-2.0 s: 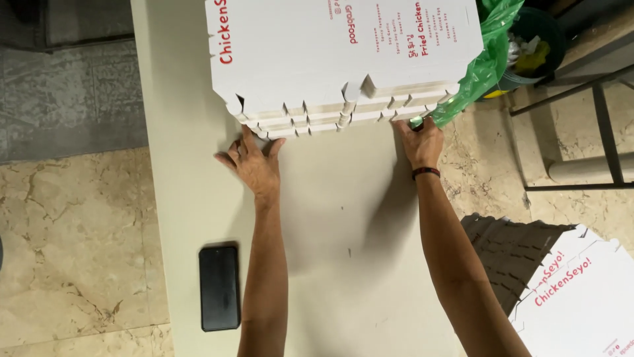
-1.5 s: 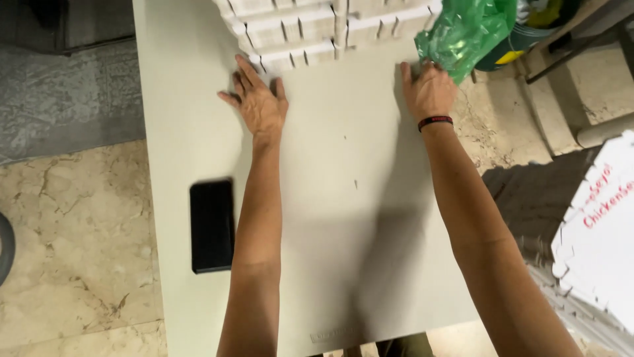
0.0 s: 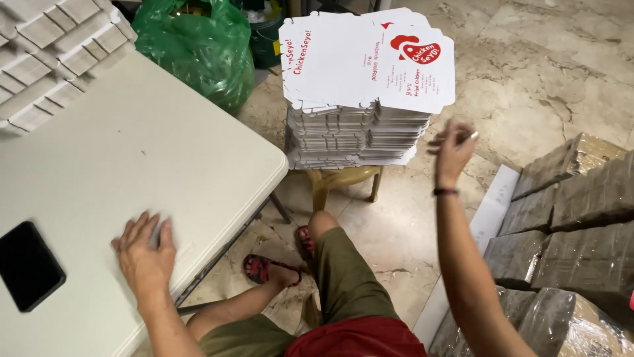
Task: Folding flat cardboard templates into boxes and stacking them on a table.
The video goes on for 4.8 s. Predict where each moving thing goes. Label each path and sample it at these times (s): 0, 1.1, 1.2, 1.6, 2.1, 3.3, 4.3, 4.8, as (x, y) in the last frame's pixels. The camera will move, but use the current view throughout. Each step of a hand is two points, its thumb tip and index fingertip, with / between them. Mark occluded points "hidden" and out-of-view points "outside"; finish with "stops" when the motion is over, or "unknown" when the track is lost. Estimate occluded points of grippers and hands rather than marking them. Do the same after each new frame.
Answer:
bundle of flat white ChickenSeyo box templates: (369, 61) (369, 61) (369, 61) (362, 62) (365, 65) (367, 54) (366, 85) (366, 70)
left hand: (166, 224)/(159, 219) (164, 213)/(153, 207) (166, 213)/(154, 208) (243, 146)/(213, 125) (303, 94)/(291, 76) (296, 84)/(287, 78) (289, 87)/(283, 94) (294, 86)/(286, 97)

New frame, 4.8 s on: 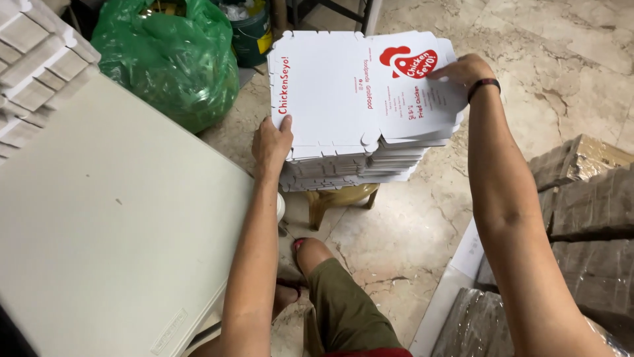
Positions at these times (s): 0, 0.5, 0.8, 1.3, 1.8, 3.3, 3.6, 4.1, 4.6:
bundle of flat white ChickenSeyo box templates: (365, 91) (360, 86) (372, 82) (333, 141) (50, 276) outside outside (107, 322) (118, 333)
left hand: (288, 118)/(279, 126) (287, 119)/(281, 128) (282, 115)/(267, 111) (196, 142)/(187, 119) outside outside outside outside outside
right hand: (426, 80)/(449, 78) (438, 53)/(440, 63) (453, 71)/(460, 55) (452, 116)/(463, 85) (234, 171)/(221, 138) (206, 184)/(203, 147) (187, 203)/(184, 169) (197, 227)/(196, 180) (203, 221)/(188, 182)

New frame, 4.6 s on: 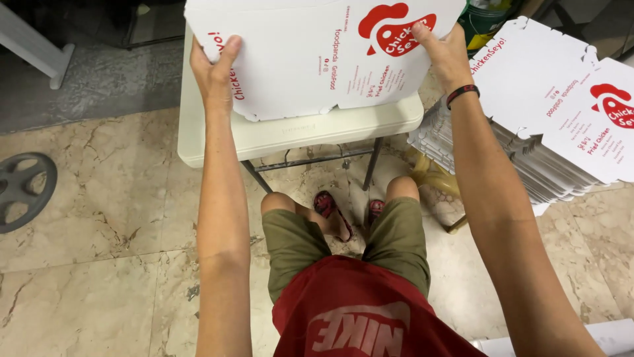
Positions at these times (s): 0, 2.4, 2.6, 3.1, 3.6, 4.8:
bundle of flat white ChickenSeyo box templates: (327, 55) (329, 210) (342, 223) (342, 217) stops
left hand: (236, 40)/(219, 24) (276, 215)/(275, 216) (285, 218)/(286, 219) (329, 269)/(328, 241) (327, 278)/(331, 250) (335, 264)/(333, 266)
right hand: (415, 30)/(417, 14) (361, 182)/(362, 164) (369, 186)/(375, 162) (360, 187)/(361, 185) (336, 277)/(341, 257) (341, 260)/(346, 261)

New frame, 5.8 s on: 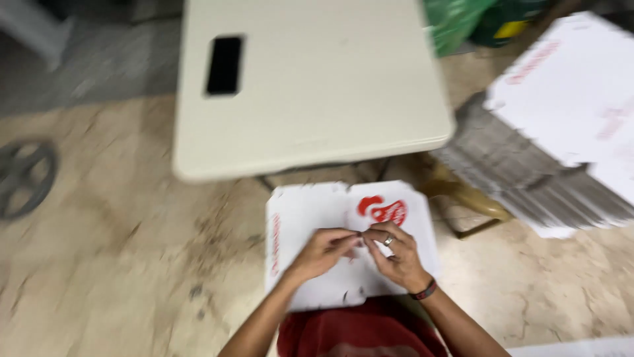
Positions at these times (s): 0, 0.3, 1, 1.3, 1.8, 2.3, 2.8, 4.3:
bundle of flat white ChickenSeyo box templates: (349, 243) (349, 243) (348, 241) (350, 237) (351, 238) (372, 218) (371, 220) (382, 226)
small white cardboard scrap: (361, 236) (464, 160) hidden hidden hidden hidden hidden hidden
left hand: (352, 237)/(358, 232) (260, 83)/(229, 56) (250, 138)/(231, 119) (265, 212)/(266, 220) (295, 214)/(288, 219) (277, 236)/(266, 216) (228, 191)/(239, 178) (293, 245)/(286, 223)
right hand: (367, 237)/(364, 235) (465, 133)/(469, 144) (429, 217)/(446, 208) (429, 198)/(443, 206) (387, 215)/(413, 213) (445, 220)/(456, 204) (497, 208)/(478, 204) (471, 218)/(476, 203)

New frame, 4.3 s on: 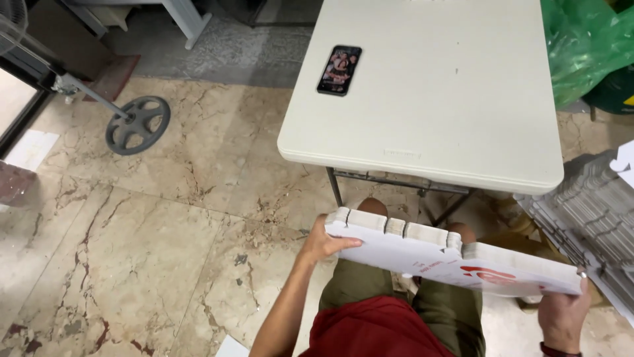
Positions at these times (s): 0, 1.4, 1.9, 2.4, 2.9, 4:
bundle of flat white ChickenSeyo box templates: (451, 256) (392, 280) (375, 264) (394, 272) (370, 272) (377, 280)
left hand: (360, 244)/(356, 222) (319, 239)/(322, 246) (300, 235)/(307, 226) (319, 210)/(304, 182) (358, 211)/(330, 232) (364, 225)/(359, 229)
right hand: (554, 282)/(562, 269) (404, 217)/(424, 233) (418, 234)/(440, 227) (412, 246)/(447, 243) (402, 247)/(436, 233) (396, 259)/(436, 257)

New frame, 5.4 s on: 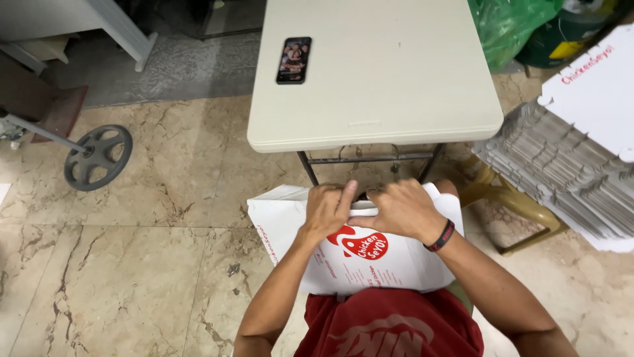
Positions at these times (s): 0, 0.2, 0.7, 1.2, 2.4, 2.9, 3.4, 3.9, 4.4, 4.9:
left hand: (355, 188)/(341, 215) (344, 189)/(333, 215) (307, 196)/(311, 222) (302, 203)/(305, 229) stops
right hand: (353, 228)/(379, 211) (356, 225)/(375, 200) (420, 264)/(413, 250) (421, 257)/(418, 260) (412, 257)/(401, 229) (413, 237)/(405, 214) (407, 257)/(394, 222) (408, 251)/(395, 221) (408, 235)/(394, 221) (405, 253)/(396, 222)

